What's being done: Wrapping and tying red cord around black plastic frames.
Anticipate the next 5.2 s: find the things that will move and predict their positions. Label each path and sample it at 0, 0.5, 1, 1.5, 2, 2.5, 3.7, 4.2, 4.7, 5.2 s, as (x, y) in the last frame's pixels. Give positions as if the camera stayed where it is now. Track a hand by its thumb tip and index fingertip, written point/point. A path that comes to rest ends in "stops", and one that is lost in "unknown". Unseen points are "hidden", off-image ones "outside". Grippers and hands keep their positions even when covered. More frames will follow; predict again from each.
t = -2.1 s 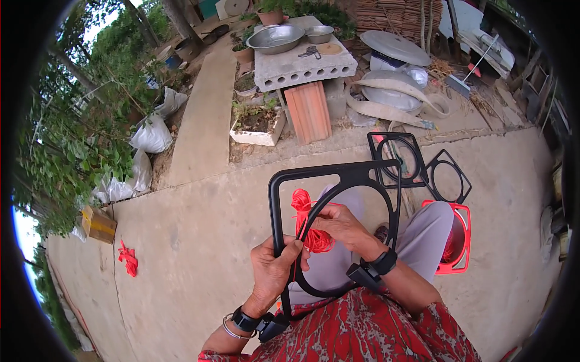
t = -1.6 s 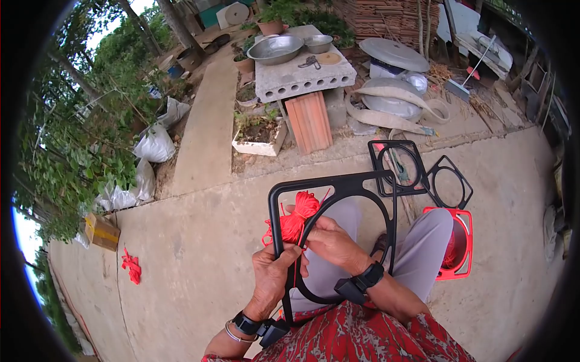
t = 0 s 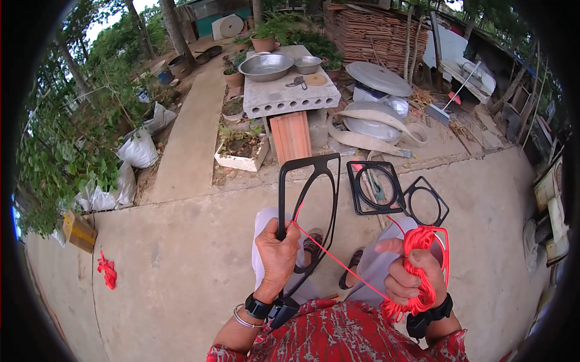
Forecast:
black square plastic frame: (309, 222) (332, 241) (308, 246) (315, 252) (381, 244) (389, 260) (335, 251) (314, 254) (301, 251) (296, 249)
bundle of red cord: (415, 271) (390, 267) (369, 274) (367, 271) (370, 236) (342, 235) (341, 246) (313, 249) (319, 242) (328, 241)
left hand: (292, 225)/(295, 228) (299, 235)/(302, 241) (267, 252)/(270, 255) (273, 252)/(293, 265) (363, 254)/(364, 277) (393, 295)/(392, 298) (355, 287)/(353, 288) (339, 285)/(340, 286) (333, 272)/(336, 272) (339, 268)/(335, 274)
right hand: (418, 246)/(392, 239) (368, 269)/(379, 275) (347, 277)/(360, 280) (348, 274)/(353, 273) (352, 230)/(357, 234) (324, 249)/(321, 249) (343, 245)/(336, 236) (314, 245)/(309, 238) (341, 238)/(333, 231) (348, 226)/(355, 227)

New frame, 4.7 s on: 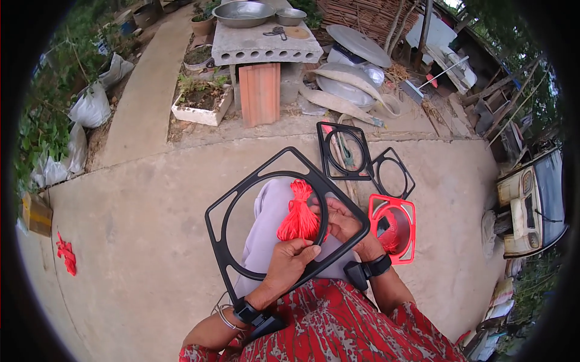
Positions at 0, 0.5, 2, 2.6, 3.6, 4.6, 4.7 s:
black square plastic frame: (281, 224) (274, 221) (274, 229) (282, 229) (244, 215) (236, 210) (234, 209)
bundle of red cord: (299, 213) (309, 211) (412, 263) (408, 256) (341, 223) (302, 215) (299, 215)
left hand: (319, 249)/(321, 249) (322, 243)/(316, 249) (313, 238)/(314, 241) (322, 246)/(322, 249) (306, 224)/(310, 229) (306, 222)/(299, 233) (305, 222)/(299, 233)
right hand: (326, 210)/(315, 200) (339, 198)/(345, 198) (446, 230)/(396, 217) (416, 240)/(405, 234) (346, 207)/(337, 207) (304, 192)/(297, 190) (301, 192)/(293, 189)

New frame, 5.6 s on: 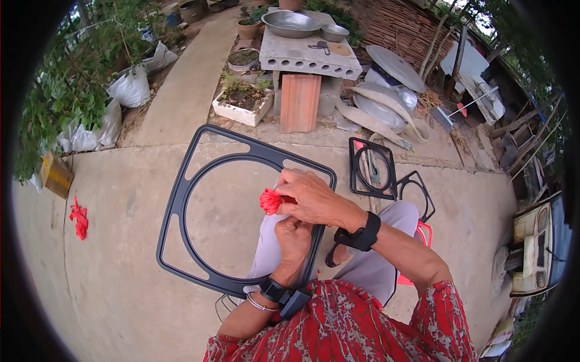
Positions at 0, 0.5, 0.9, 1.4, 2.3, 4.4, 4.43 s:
black square plastic frame: (245, 215) (252, 216) (280, 216) (282, 215) (243, 218) (288, 216) (288, 215)
bundle of red cord: (274, 202) (381, 238) (410, 215) (359, 199) (288, 206) (403, 229) (404, 229)
left hand: (311, 216)/(313, 214) (313, 218)/(316, 224) (321, 222)/(324, 222) (331, 220)/(333, 224) (309, 218)/(310, 221) (328, 225)/(333, 225) (329, 224)/(334, 225)
right hand: (284, 205)/(288, 199) (379, 228)/(360, 230) (409, 198)/(397, 206) (363, 200)/(364, 187) (302, 204)/(302, 197) (401, 208)/(396, 205) (401, 209)/(396, 206)

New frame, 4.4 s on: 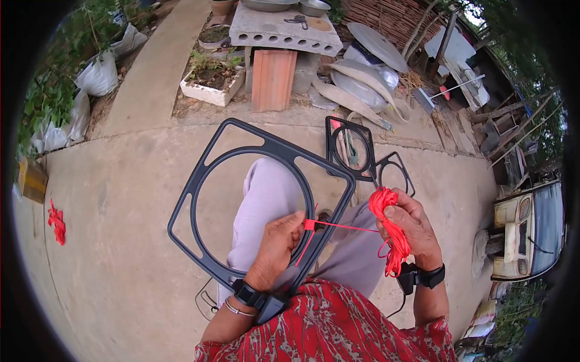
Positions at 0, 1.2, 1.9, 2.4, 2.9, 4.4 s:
black square plastic frame: (258, 210) (236, 209) (221, 212) (222, 211) (230, 215) (246, 200)
bundle of red cord: (391, 229) (319, 209) (288, 201) (260, 194) (297, 222) (375, 221)
left hand: (305, 219)/(311, 220) (299, 208)/(300, 219) (286, 206)/(286, 216) (283, 209)/(284, 213) (283, 205)/(289, 210) (308, 224)/(313, 228)
right hand: (388, 207)/(381, 201) (306, 184)/(306, 178) (285, 175)/(280, 169) (264, 197)/(262, 186) (282, 177)/(263, 196) (375, 204)/(363, 191)

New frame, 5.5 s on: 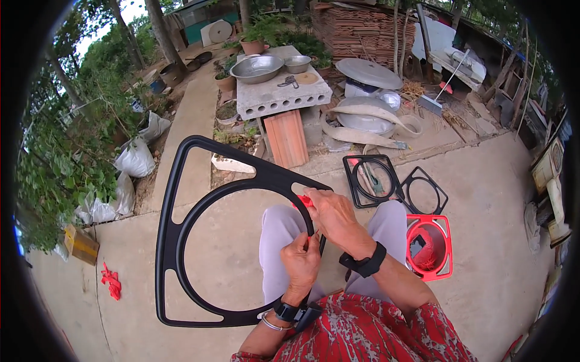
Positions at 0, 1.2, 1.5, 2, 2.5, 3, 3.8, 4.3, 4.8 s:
black square plastic frame: (237, 237) (269, 231) (269, 230) (266, 234) (286, 244) (299, 245) (268, 228) stops
bundle of red cord: (305, 202) (358, 266) (356, 263) (309, 238) (379, 253) (382, 258) (348, 235) (349, 245) (332, 237)
left hand: (314, 235)/(311, 244) (340, 257)/(336, 260) (340, 254)/(334, 260) (339, 253)/(334, 250) (338, 256)/(339, 255) (344, 254)/(346, 261) (335, 245)/(334, 249) (340, 247)/(333, 253) (340, 246)/(335, 251)
right hand: (312, 206)/(313, 194) (322, 242)/(318, 236) (323, 241)/(322, 236) (298, 220)/(296, 217) (381, 233)/(370, 231) (382, 242)/(379, 237) (346, 233)/(354, 226) (347, 232)/(348, 228) (337, 231)/(330, 221)

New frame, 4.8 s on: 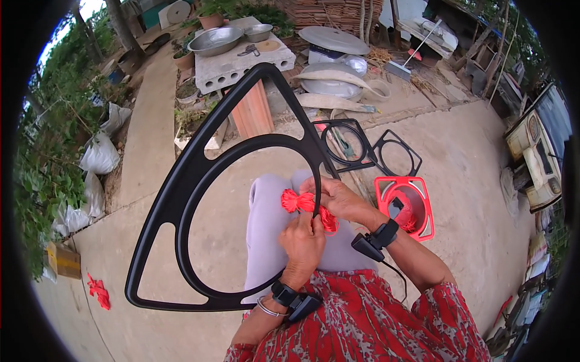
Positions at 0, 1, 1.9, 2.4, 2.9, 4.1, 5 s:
black square plastic frame: (237, 204) (246, 200) (271, 223) (272, 221) (278, 219) (267, 222) (264, 222)
bundle of red cord: (307, 206) (281, 204) (287, 207) (328, 206) (372, 244) (342, 239) (352, 234)
left hand: (317, 215)/(312, 221) (321, 225)/(318, 225) (316, 232)/(317, 224) (312, 220)/(323, 226) (320, 226)/(327, 230) (308, 223)/(310, 229) (316, 220)/(320, 231)
right hand: (311, 199)/(303, 189) (298, 208)/(298, 202) (279, 214)/(281, 206) (318, 202)/(315, 197) (376, 227)/(364, 235) (326, 238)/(333, 241) (336, 226)/(341, 230)

